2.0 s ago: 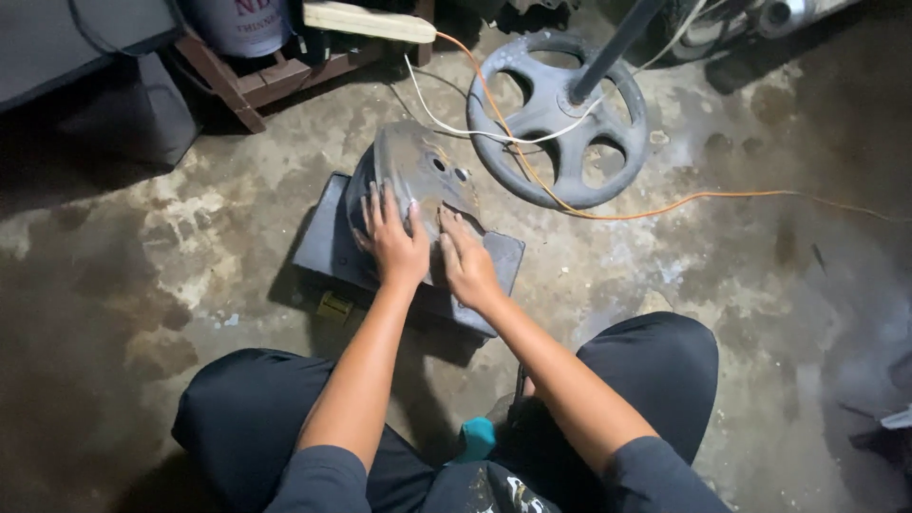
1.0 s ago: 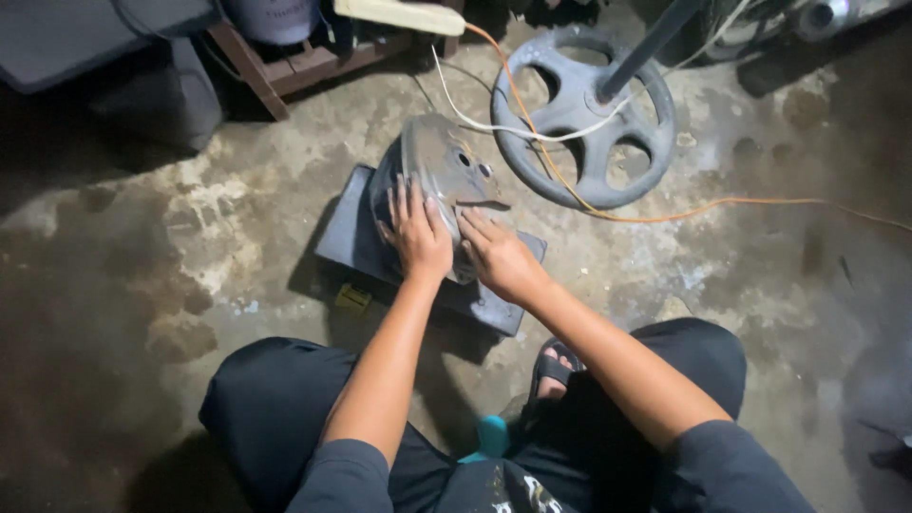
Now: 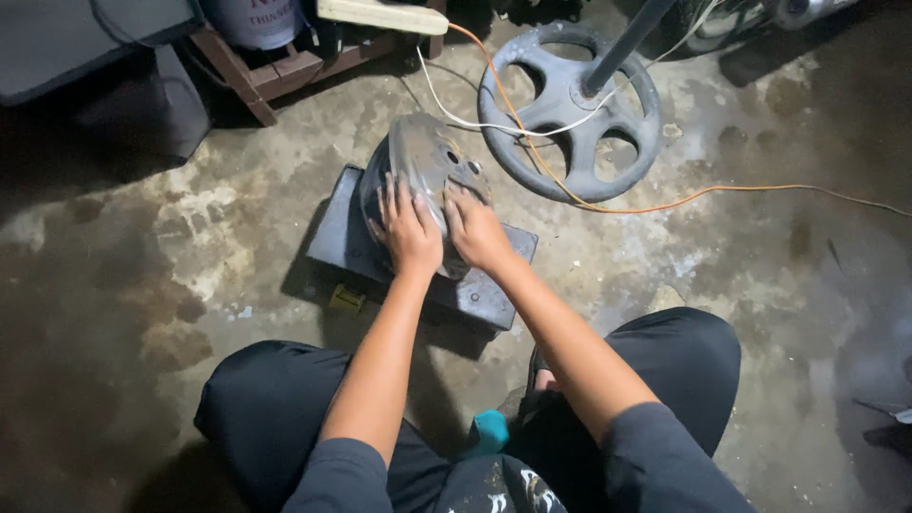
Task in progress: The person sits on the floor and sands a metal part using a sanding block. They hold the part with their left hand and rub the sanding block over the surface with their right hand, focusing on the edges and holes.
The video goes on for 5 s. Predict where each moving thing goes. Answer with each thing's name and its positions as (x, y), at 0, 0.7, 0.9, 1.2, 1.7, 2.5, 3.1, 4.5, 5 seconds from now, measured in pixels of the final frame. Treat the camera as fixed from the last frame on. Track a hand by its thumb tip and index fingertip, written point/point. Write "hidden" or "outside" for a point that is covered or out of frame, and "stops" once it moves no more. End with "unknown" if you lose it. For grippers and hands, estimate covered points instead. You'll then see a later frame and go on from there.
reddish-brown sanding pad: (465, 192) (466, 203) (463, 214) (476, 175) (480, 189) (485, 188) (461, 201) (475, 202) (485, 215)
right hand: (449, 205)/(445, 190) (462, 210)/(452, 203) (465, 231)/(447, 202) (457, 220)/(459, 212) (462, 224)/(456, 204) (492, 200)/(479, 180) (473, 202)/(451, 197) (464, 222)/(467, 215) (467, 222)/(469, 186)

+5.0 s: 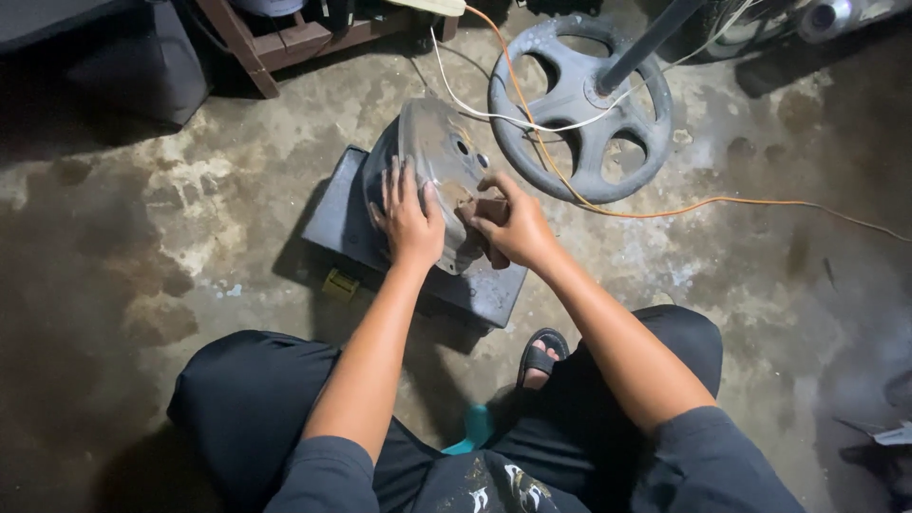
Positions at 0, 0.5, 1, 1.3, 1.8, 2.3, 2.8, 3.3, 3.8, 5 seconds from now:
reddish-brown sanding pad: (489, 218) (467, 195) (471, 199) (474, 202) (497, 218) (494, 217) (489, 214) (487, 226) (509, 226) (482, 224)
right hand: (470, 223)/(475, 186) (453, 196)/(467, 195) (457, 204)/(473, 202) (453, 205)/(470, 202) (480, 229)/(487, 214) (477, 224)/(483, 215) (473, 226)/(481, 209) (475, 197)/(489, 195) (489, 203)/(498, 207) (469, 199)/(469, 212)

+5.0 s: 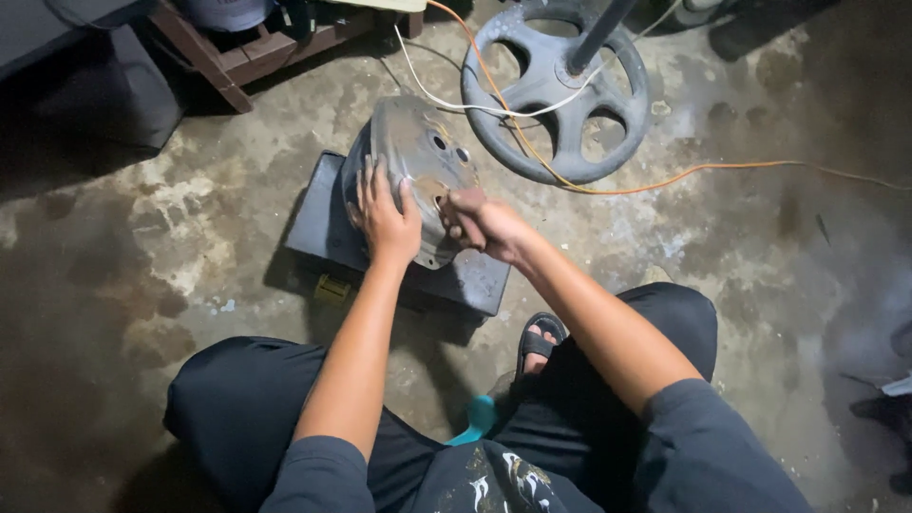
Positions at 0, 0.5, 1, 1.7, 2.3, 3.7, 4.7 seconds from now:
reddish-brown sanding pad: (465, 214) (480, 199) (456, 237) (446, 223) (447, 229) (452, 241) (445, 242)
left hand: (406, 183)/(384, 158) (403, 189)/(378, 153) (380, 191)/(368, 159) (375, 185)/(368, 167) (387, 189)/(368, 166) (390, 184)/(364, 164) (396, 186)/(363, 162)
right hand: (449, 190)/(451, 204) (473, 207)/(476, 200) (439, 221)/(451, 213) (427, 222)/(445, 216) (427, 220)/(448, 221) (433, 230)/(451, 230) (453, 321)/(438, 236)

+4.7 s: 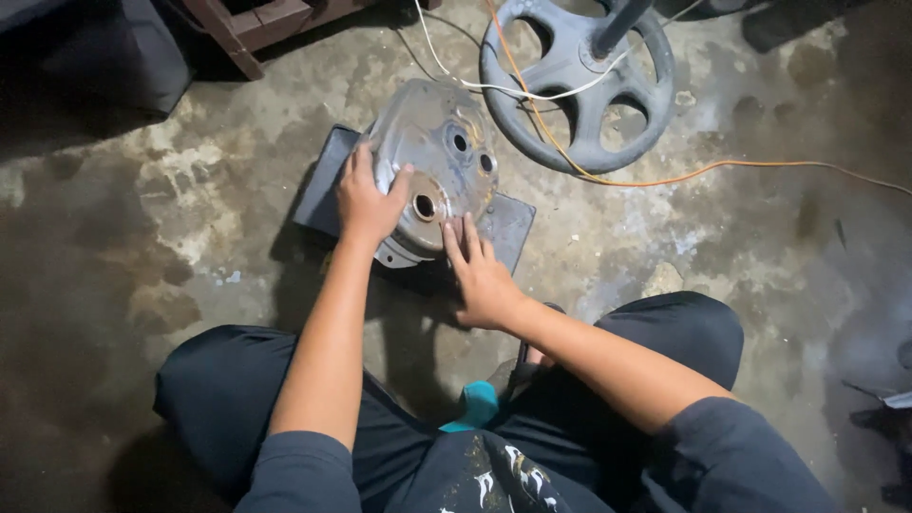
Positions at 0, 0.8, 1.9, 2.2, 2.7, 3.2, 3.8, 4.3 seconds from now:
reddish-brown sanding pad: (456, 232) (463, 198) (457, 231) (452, 232) (456, 234) (461, 235) (456, 236) (465, 234)
right hand: (459, 313)/(449, 226) (467, 231)/(442, 186) (471, 291)/(441, 221) (467, 274)/(438, 221) (456, 272)/(438, 220) (454, 264)/(447, 219) (433, 305)/(449, 223) (454, 262)/(452, 217)

